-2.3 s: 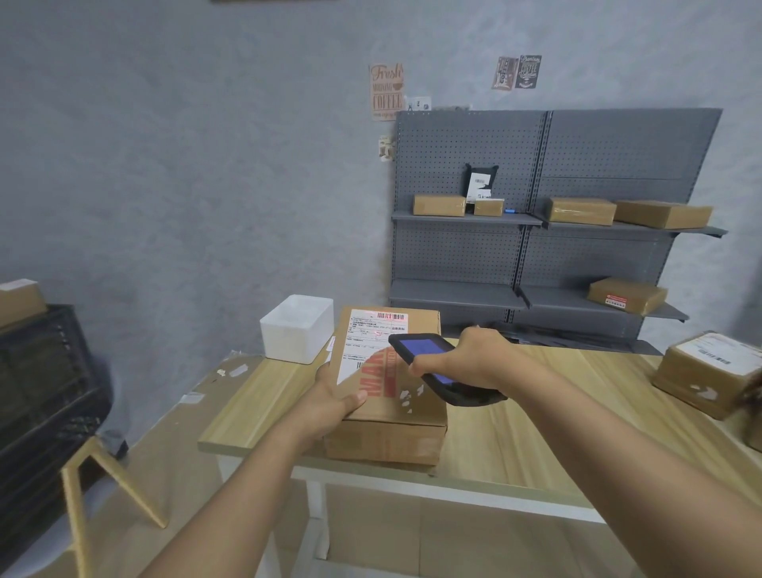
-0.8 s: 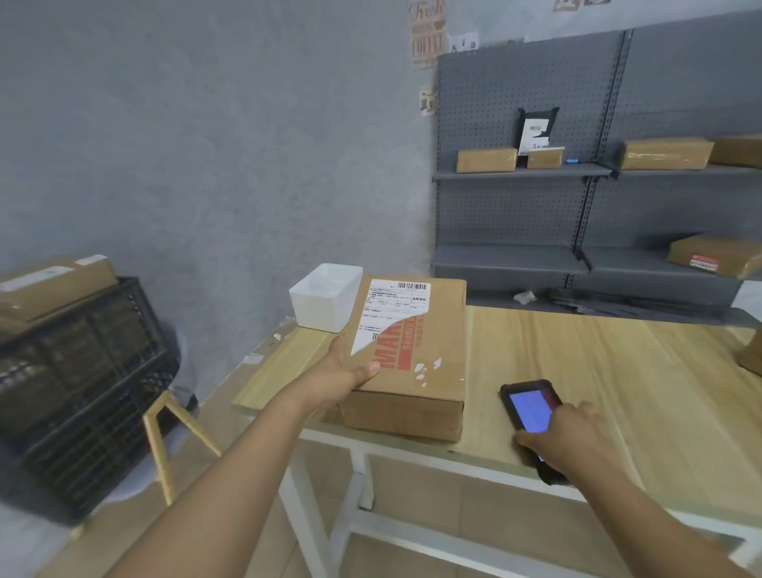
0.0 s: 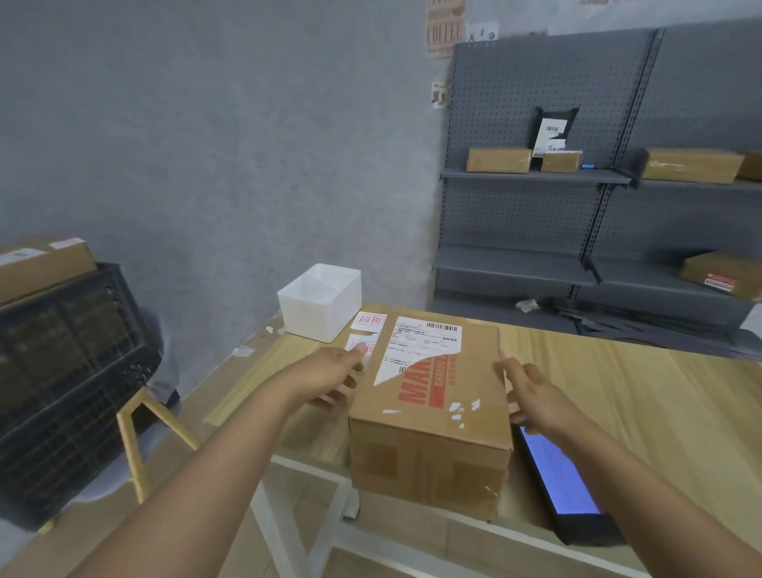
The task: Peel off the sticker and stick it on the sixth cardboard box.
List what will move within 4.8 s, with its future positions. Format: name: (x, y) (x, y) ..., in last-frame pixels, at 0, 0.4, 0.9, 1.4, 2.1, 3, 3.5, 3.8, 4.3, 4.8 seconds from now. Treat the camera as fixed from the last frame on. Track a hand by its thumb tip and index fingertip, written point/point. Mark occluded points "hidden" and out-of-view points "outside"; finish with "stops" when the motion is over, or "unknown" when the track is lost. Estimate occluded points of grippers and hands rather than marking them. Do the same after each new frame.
large cardboard box with red print: (431, 408) (440, 383) stops
white sticker with red characters: (361, 347) (363, 345) (390, 277) (385, 267) (453, 268) (444, 263) (465, 288) (467, 332) (473, 356) (473, 357)
translucent sticker backing paper: hidden (365, 363) (386, 300) (381, 289) (319, 263) hidden hidden hidden hidden hidden
left hand: (367, 341)/(369, 370) (364, 353)/(347, 345) (380, 302)/(390, 284) (375, 283)/(391, 245) (306, 273)/(315, 254) (444, 237)/(446, 253) (449, 276)/(450, 282) (441, 323)/(441, 318) (447, 343)/(446, 311) (458, 350)/(460, 335)
right hand: (504, 350)/(503, 376) (477, 261)/(477, 273) (394, 286)/(398, 282) (390, 266)/(394, 270) (471, 263)/(468, 272) (441, 258)/(433, 252) (480, 282)/(488, 297) (486, 317)/(494, 333) (487, 348)/(508, 356) (490, 352)/(491, 343)

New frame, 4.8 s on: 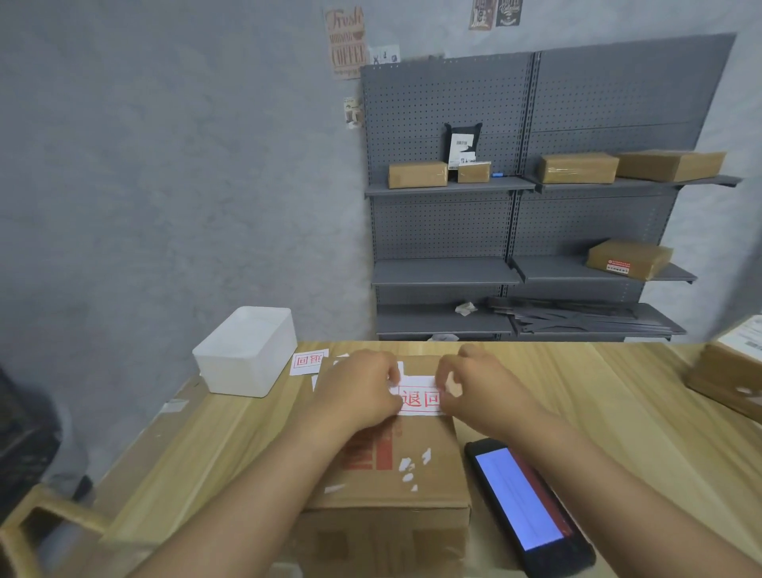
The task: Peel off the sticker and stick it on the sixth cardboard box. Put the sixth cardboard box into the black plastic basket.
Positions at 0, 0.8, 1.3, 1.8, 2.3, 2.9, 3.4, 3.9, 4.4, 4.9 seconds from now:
large cardboard box with red print: (387, 471) (347, 444) outside outside outside outside outside outside outside hidden
white sticker with red characters: (419, 397) outside outside outside outside outside outside outside outside hidden
left hand: (402, 392)/(402, 374) (280, 396)/(278, 409) outside outside outside outside outside outside outside outside
right hand: (435, 389)/(435, 377) (383, 416)/(404, 390) outside outside outside outside outside outside outside outside

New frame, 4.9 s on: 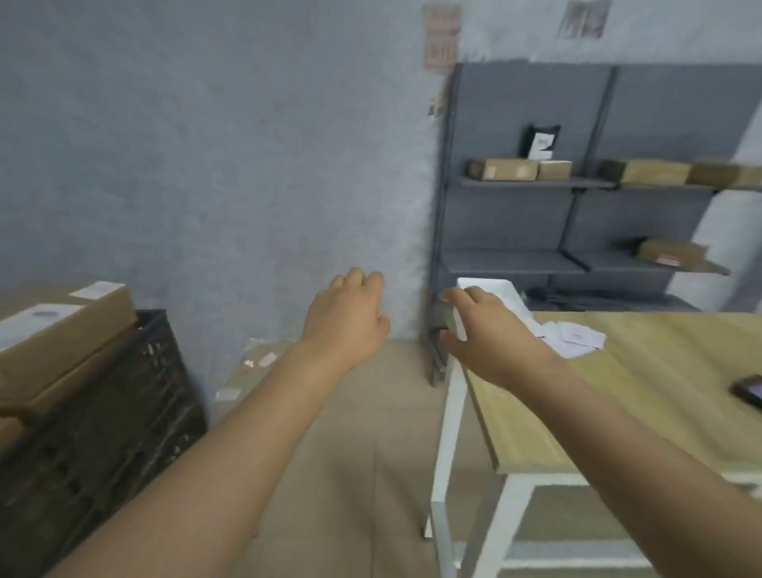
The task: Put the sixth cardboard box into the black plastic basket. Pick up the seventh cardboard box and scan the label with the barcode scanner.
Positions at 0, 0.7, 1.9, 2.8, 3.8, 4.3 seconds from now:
black handheld barcode scanner: (749, 390) (749, 390) hidden hidden outside outside
flat cardboard box with white label: hidden outside outside outside (689, 334) (672, 346)
left hand: (385, 310)/(377, 281) outside outside outside (693, 335)/(689, 342) (676, 349)/(674, 351)
right hand: (442, 325)/(441, 287) outside outside outside outside outside

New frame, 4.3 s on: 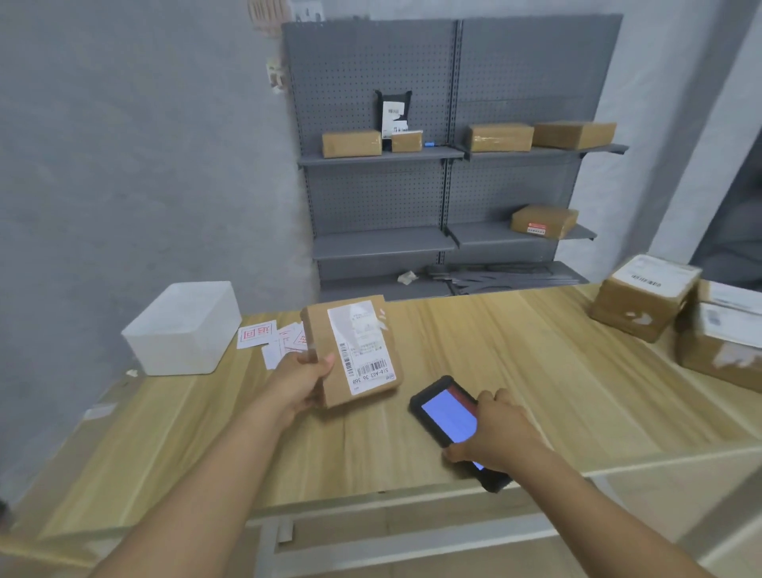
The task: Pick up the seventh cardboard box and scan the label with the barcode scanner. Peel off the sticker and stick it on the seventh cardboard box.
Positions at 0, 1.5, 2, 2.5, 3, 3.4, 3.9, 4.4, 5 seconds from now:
black handheld barcode scanner: (460, 429) (462, 416) (478, 405) stops
flat cardboard box with white label: (352, 349) (348, 422) (364, 416) stops
white sticker with red characters: hidden (309, 335) (309, 335) (309, 335) (308, 334) (312, 338) (315, 316) (321, 312) (316, 325)
sticker sheet with translucent backing: hidden hidden hidden hidden hidden hidden (313, 345) (301, 349) (319, 303)
left hand: (335, 356)/(330, 358) (314, 406)/(306, 420) (261, 364)/(261, 361) (272, 331)/(274, 322) (299, 345)/(293, 324) (300, 346)/(295, 334) (296, 319)/(297, 308) (282, 326)/(290, 325) (311, 299)/(315, 305)
right hand: (444, 451)/(474, 415) (449, 428)/(482, 401) (392, 356)/(405, 332) (327, 334)/(335, 320) (311, 342)/(325, 317) (316, 340)/(323, 326) (326, 311)/(332, 310) (334, 309)/(342, 307) (322, 322)/(333, 289)

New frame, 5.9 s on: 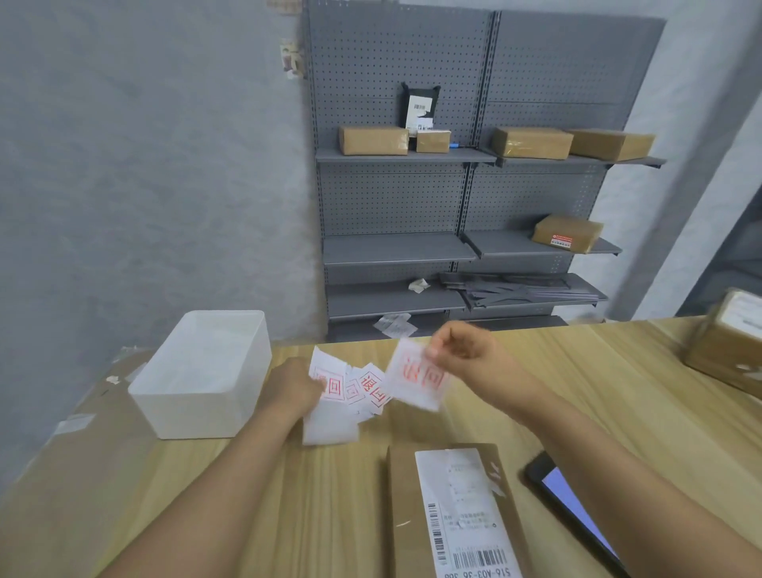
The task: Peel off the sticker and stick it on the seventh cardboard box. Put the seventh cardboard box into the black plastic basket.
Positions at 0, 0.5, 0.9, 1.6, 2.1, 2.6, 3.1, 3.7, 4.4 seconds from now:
flat cardboard box with white label: (457, 515) (457, 515) (457, 515) (457, 515) (448, 530) (367, 541) outside hidden outside
white sticker with red characters: (419, 373) (430, 459) (423, 458) (418, 467) outside stops
sticker sheet with translucent backing: (332, 399) (332, 427) (328, 409) stops
left hand: (320, 379)/(315, 374) (360, 386)/(354, 382) (393, 408)/(389, 438) (401, 436)/(406, 435) (387, 482)/(371, 468) (283, 531)/(294, 528) outside unknown
right hand: (424, 350)/(433, 357) (410, 443)/(422, 433) (406, 449)/(415, 431) (426, 440)/(412, 429) (470, 457)/(463, 427) (408, 486)/(406, 431) outside outside outside

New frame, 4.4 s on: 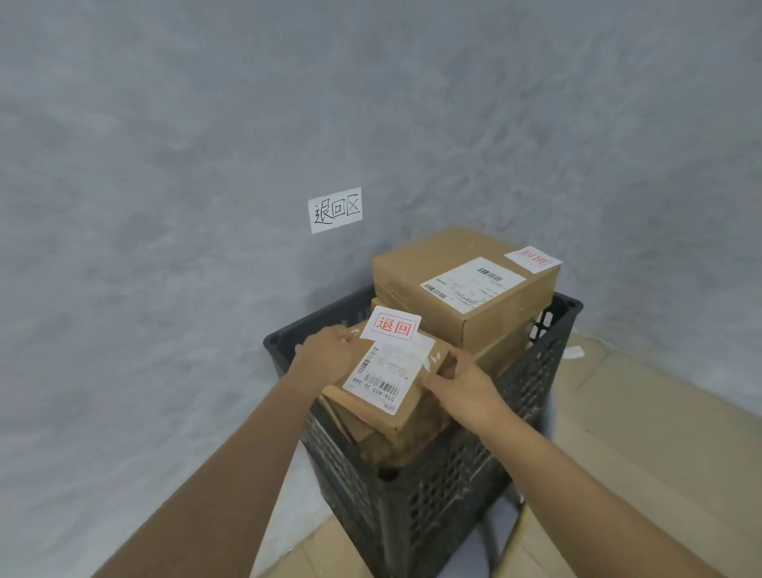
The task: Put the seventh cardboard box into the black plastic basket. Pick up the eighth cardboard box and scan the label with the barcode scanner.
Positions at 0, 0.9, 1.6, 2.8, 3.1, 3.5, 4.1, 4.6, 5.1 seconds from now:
flat cardboard box with white label: (388, 375) (366, 369) hidden hidden hidden hidden hidden hidden hidden
left hand: (344, 336)/(351, 336) (566, 376)/(576, 371) unknown
right hand: (418, 367)/(429, 348) (625, 469)/(661, 435) unknown

